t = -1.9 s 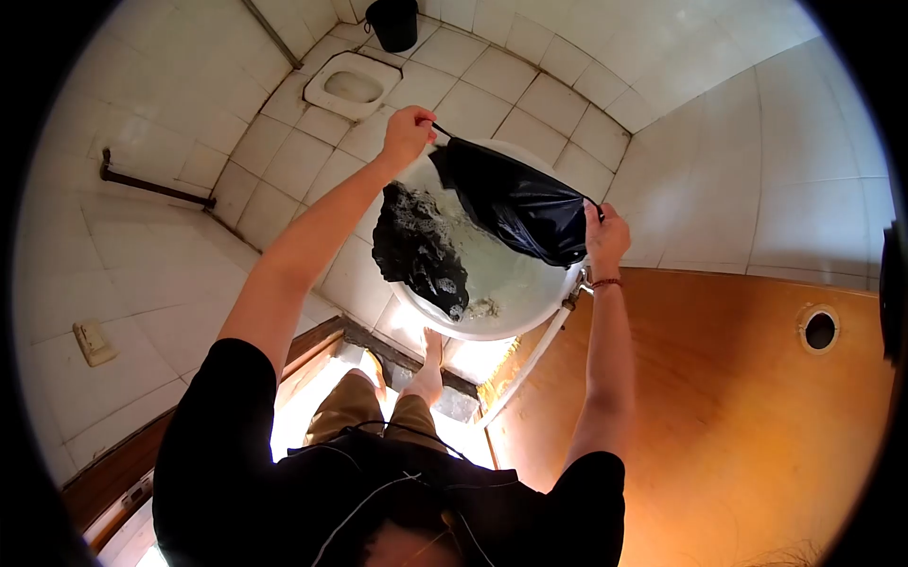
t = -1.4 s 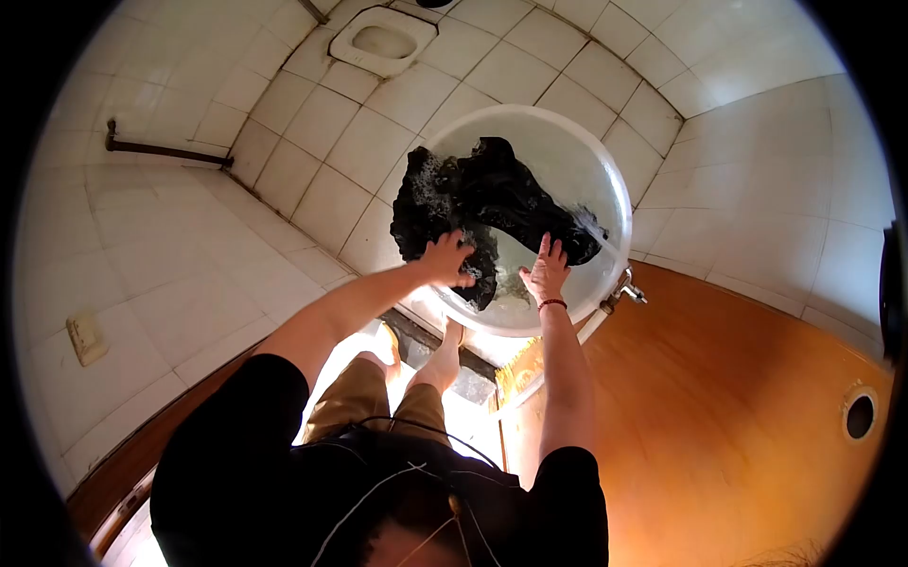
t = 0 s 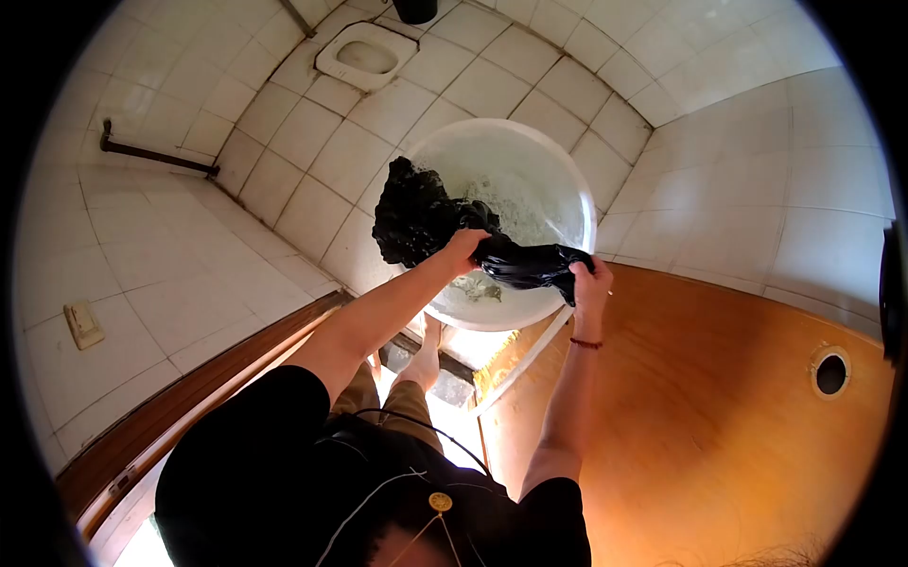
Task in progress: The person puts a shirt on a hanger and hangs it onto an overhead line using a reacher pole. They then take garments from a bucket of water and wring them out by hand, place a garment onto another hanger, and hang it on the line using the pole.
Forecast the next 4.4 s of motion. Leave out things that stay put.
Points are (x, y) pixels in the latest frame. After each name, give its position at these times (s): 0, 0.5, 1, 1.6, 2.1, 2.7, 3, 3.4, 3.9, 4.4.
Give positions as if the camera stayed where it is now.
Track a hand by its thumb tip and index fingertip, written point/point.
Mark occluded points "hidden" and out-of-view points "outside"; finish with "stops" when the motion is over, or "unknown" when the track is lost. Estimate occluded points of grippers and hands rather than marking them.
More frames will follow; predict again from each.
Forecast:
black camisole with thin straps: (528, 264) (517, 256) (512, 241) (541, 268) (525, 239) (565, 262) (527, 251) (488, 254) (460, 217) (465, 254)
left hand: (492, 228)/(494, 233) (459, 259)/(461, 256) (488, 232)/(496, 255) (530, 257)/(540, 248) (489, 182)/(523, 194) (561, 326)/(585, 309) (534, 346)/(557, 327) (507, 322)/(510, 310) (432, 278)/(415, 194) (498, 333)/(507, 312)
right hand: (572, 264)/(573, 255) (491, 253)/(498, 239) (519, 267)/(521, 241) (590, 251)/(559, 229) (575, 229)/(568, 198) (573, 214)/(551, 189) (534, 231)/(515, 223) (448, 233)/(452, 238) (502, 193)/(479, 169) (487, 184)/(457, 215)

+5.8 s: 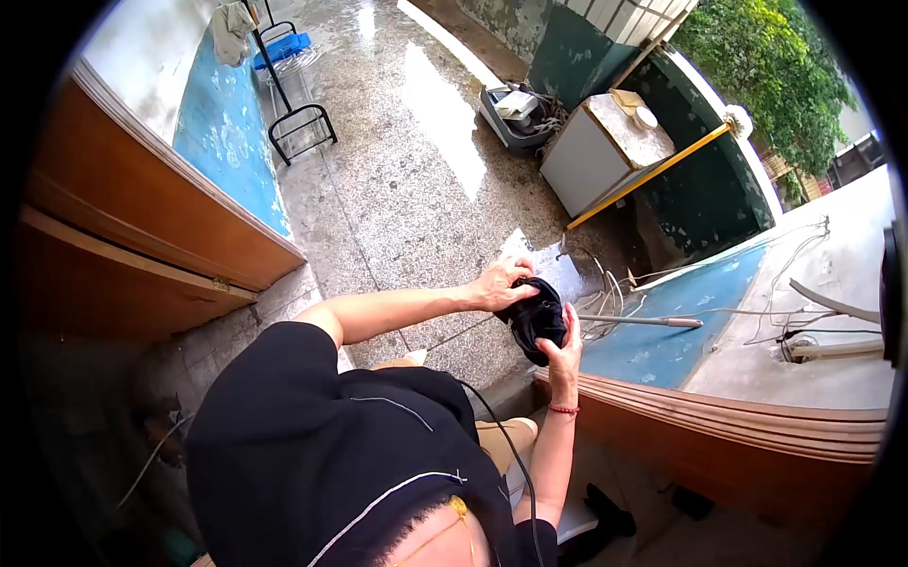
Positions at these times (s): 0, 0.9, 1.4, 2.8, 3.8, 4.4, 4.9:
black camisole with thin straps: (536, 320) (477, 38) outside outside outside outside outside
left hand: (533, 292)/(531, 281) (431, 30)/(443, 27) outside outside outside outside outside
right hand: (541, 341)/(563, 305) (504, 32)/(512, 37) outside outside outside outside outside

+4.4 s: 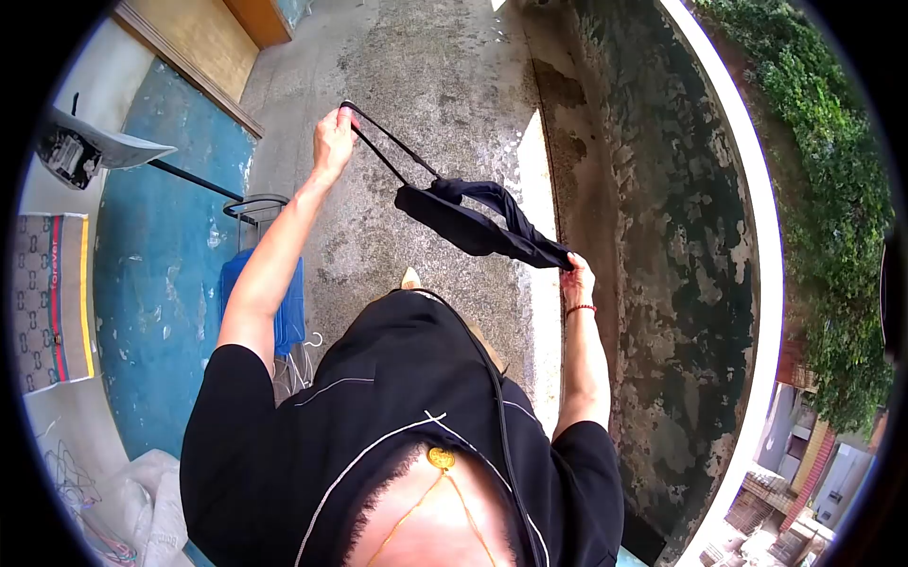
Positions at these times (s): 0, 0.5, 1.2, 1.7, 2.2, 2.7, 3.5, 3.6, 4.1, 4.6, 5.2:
black camisole with thin straps: (475, 223) (464, 65) outside outside outside outside outside outside outside outside outside
left hand: (346, 108)/(354, 128) (334, 68)/(334, 74) outside outside outside outside outside outside outside outside outside
right hand: (569, 251)/(571, 251) (521, 1)/outside outside outside outside outside outside outside outside outside outside

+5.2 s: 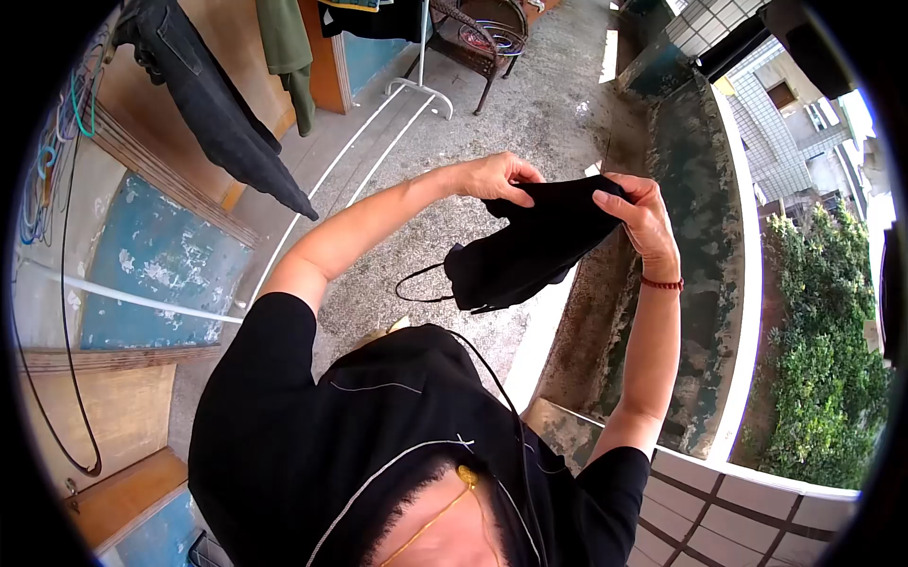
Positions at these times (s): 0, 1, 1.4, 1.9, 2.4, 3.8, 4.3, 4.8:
black camisole with thin straps: (532, 244) (658, 137) (624, 186) (660, 200) (663, 195) (672, 148) (675, 130) (687, 126)
left hand: (534, 207)/(544, 198) (670, 69)/(667, 72) (581, 176)/(578, 170) (614, 223)/(614, 233) (615, 198)/(610, 195) (648, 83)/(645, 79) (649, 43)/(643, 48) (661, 21)/(665, 30)
right hand: (600, 194)/(595, 189) (679, 193)/(685, 197) (669, 195)/(668, 189) (701, 179)/(694, 176) (710, 171)/(704, 166) (722, 196)/(712, 192) (739, 182)/(732, 180) (749, 174)/(737, 171)

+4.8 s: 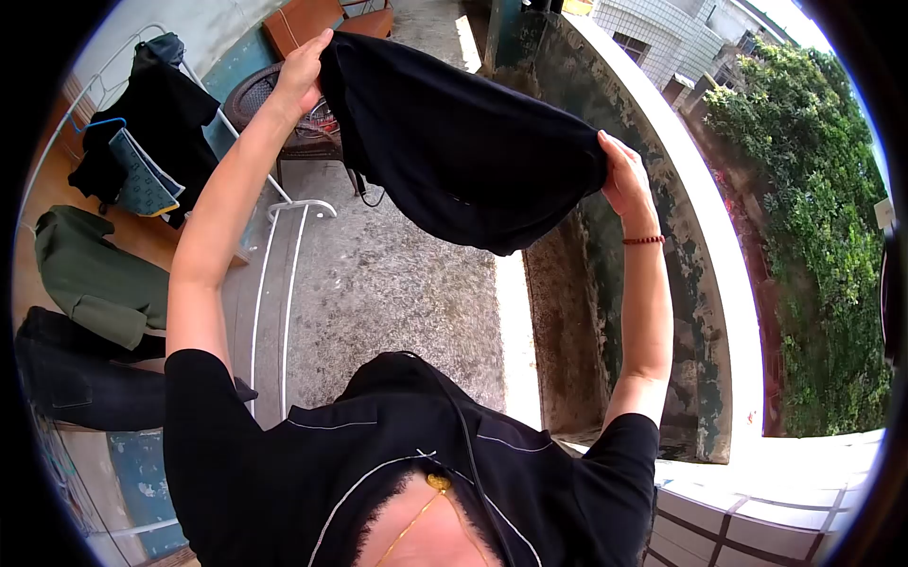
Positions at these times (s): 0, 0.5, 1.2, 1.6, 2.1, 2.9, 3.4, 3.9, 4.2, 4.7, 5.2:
black camisole with thin straps: (457, 149) (337, 203) (406, 179) (456, 233) (431, 246) (438, 316) (439, 310) (460, 266) (456, 217) (408, 127) (407, 73)
left hand: (328, 36)/(347, 40) (296, 69)/(303, 110) (411, 216)/(417, 215) (338, 114)/(359, 129) (323, 204)/(334, 209) (366, 273)/(374, 272) (382, 271)/(392, 271) (351, 162)/(368, 172) (325, 89)/(342, 93) (317, 30)/(329, 33) (345, 10)/(350, 13)
right hand: (610, 135)/(589, 143) (393, 205)/(366, 218) (395, 127)/(386, 125) (538, 148)/(528, 148) (544, 182)/(534, 188) (517, 284)/(507, 289) (523, 281)/(513, 284) (556, 186)/(541, 191) (551, 111)/(537, 113) (516, 29)/(506, 33) outside

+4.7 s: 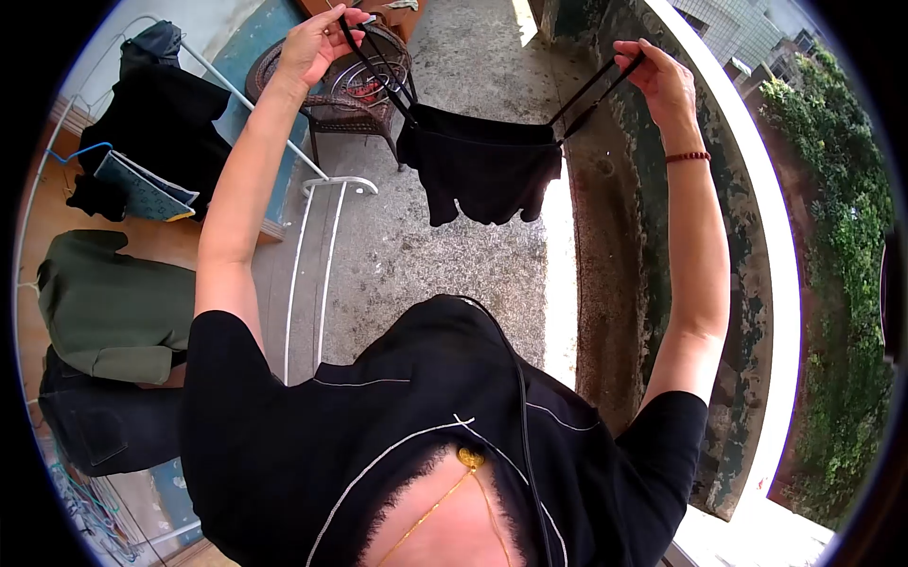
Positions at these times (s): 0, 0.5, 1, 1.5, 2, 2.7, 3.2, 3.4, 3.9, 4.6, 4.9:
black camisole with thin straps: (480, 166) (471, 65) outside outside outside outside outside outside outside outside outside
left hand: (334, 10)/(354, 13) outside outside outside outside outside outside outside outside outside outside
right hand: (645, 42)/(628, 42) outside outside outside outside outside outside outside outside outside outside

